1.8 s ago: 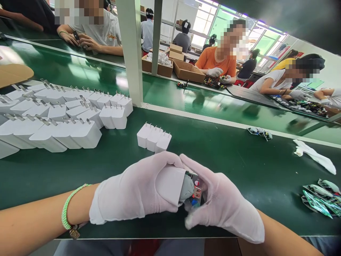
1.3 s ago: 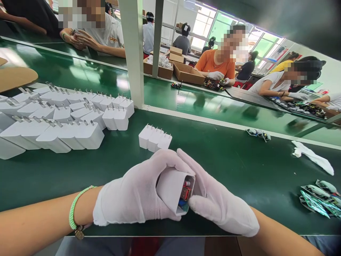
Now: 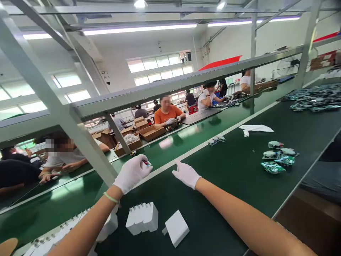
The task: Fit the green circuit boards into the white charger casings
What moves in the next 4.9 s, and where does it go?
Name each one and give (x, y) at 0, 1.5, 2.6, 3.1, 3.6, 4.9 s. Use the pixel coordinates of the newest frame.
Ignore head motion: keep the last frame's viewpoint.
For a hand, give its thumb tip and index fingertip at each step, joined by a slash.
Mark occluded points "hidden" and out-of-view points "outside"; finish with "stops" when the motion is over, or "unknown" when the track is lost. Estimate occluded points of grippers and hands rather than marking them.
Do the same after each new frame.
white charger casing: (145, 165) (49, 237) stops
green circuit board: (147, 164) hidden hidden hidden (54, 233) (54, 233)
white charger casing: (176, 228) hidden (144, 233) (153, 241) (154, 248) (154, 250)
green circuit board: (212, 142) (205, 146) (172, 195) (160, 229) (162, 235) (161, 244)
left hand: (149, 169)/(146, 166) (197, 236)/(196, 230) (155, 248)/(149, 219) (165, 252)/(158, 222) outside/(160, 222) outside/(159, 227)
right hand: (173, 172)/(173, 163) (203, 150)/(205, 147) (175, 200)/(168, 188) (163, 248)/(152, 219) (165, 239)/(155, 228) (152, 249)/(145, 226)

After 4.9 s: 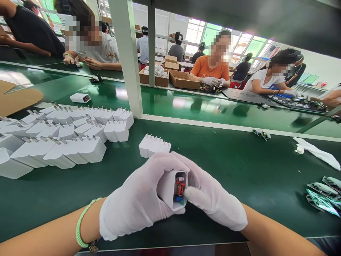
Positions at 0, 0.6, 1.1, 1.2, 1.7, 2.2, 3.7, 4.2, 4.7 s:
white charger casing: (173, 189) (174, 176) (173, 173) (170, 170) (167, 170) (168, 179) (170, 183) (171, 183) (169, 187)
green circuit board: (181, 188) (183, 177) (185, 170) (183, 168) (186, 171) (184, 181) (186, 190) (186, 188) (189, 189)
left hand: (178, 200)/(184, 172) (170, 174)/(185, 166) (173, 173)/(183, 160) (174, 171)/(179, 156) (171, 180)/(177, 155) (175, 185)/(182, 165) (181, 195)/(194, 172) (181, 195)/(194, 171) (184, 194)/(197, 174)
right hand: (183, 194)/(165, 160) (177, 173)/(180, 174) (182, 167)/(186, 170) (187, 164)/(185, 160) (186, 184)/(186, 160) (182, 195)/(180, 165) (188, 176)/(166, 166) (191, 184)/(166, 165) (201, 190)/(166, 165)

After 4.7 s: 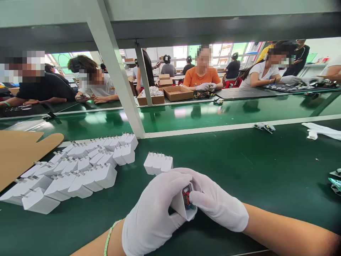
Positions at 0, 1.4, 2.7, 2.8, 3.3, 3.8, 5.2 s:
white charger casing: (183, 201) hidden (140, 128) stops
green circuit board: (188, 198) hidden hidden hidden hidden hidden (100, 137)
white charger casing: (167, 165) (167, 165) (168, 176) (168, 177) (174, 194) (159, 182) (163, 190)
green circuit board: (260, 126) (260, 126) (265, 124) (263, 126) (180, 161) (188, 170) (172, 191)
right hand: (191, 196)/(166, 179) (201, 143)/(198, 132) (259, 125)/(263, 123) (254, 127)/(260, 122) (177, 169)/(177, 155) (180, 183)/(180, 161) (173, 204)/(164, 172)

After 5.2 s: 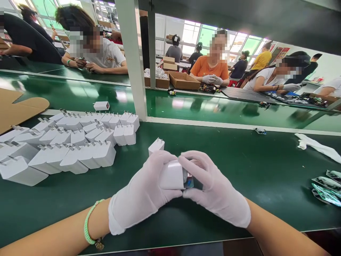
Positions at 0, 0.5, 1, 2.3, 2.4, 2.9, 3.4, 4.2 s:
white charger casing: (172, 176) (174, 187) (176, 176) (171, 166) (168, 169) (167, 171) (172, 180) (178, 195)
green circuit board: (188, 178) (189, 187) hidden (189, 169) (189, 169) (193, 177) (196, 187) (206, 204)
left hand: (178, 189)/(175, 163) (184, 201)/(180, 169) (170, 174)/(182, 167) (171, 179)/(168, 150) (168, 181)/(173, 159) (164, 177)/(176, 164) (176, 185)/(182, 166) (181, 195)/(187, 176)
right hand: (183, 191)/(179, 158) (195, 201)/(183, 154) (186, 168)/(188, 173) (184, 181)/(179, 156) (189, 179)/(183, 155) (190, 187)/(188, 162) (186, 196)/(186, 163) (196, 202)/(173, 183)

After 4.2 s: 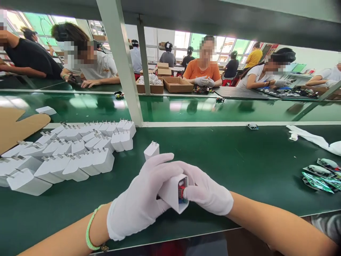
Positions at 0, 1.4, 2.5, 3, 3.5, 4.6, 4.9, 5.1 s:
white charger casing: (174, 193) hidden (132, 114) stops
green circuit board: (183, 191) hidden hidden hidden hidden (96, 117) stops
white charger casing: (165, 188) (165, 188) (165, 188) (178, 206) (166, 187) (172, 179) stops
green circuit board: (253, 127) (253, 127) (245, 122) (189, 143) (188, 157) (188, 181) (182, 180) (183, 180)
left hand: (175, 192)/(178, 174) (173, 115)/(173, 111) unknown
right hand: (181, 193)/(165, 180) (193, 136)/(189, 127) (238, 124)/(241, 122) (184, 147)/(186, 140) (188, 162)/(186, 158) (180, 214)/(176, 156) (186, 186)/(184, 144) (179, 182)/(176, 151)

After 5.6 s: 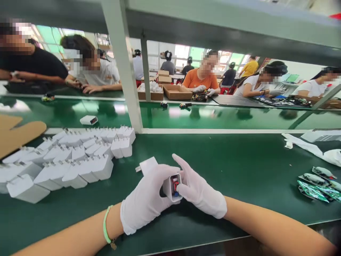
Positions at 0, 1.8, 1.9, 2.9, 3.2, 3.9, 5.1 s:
white charger casing: (173, 187) (143, 119) stops
white charger casing: (149, 166) hidden (158, 183) (165, 172) (163, 176) (161, 184) (166, 174)
green circuit board: (314, 193) (314, 180) (311, 181) (167, 164) (167, 172) (166, 183) hidden
right hand: (174, 191)/(174, 157) (293, 179)/(302, 180) (294, 183)/(303, 184) (169, 175)/(170, 152) (165, 183)/(167, 159) (168, 196)/(166, 168) (165, 175)/(163, 176)

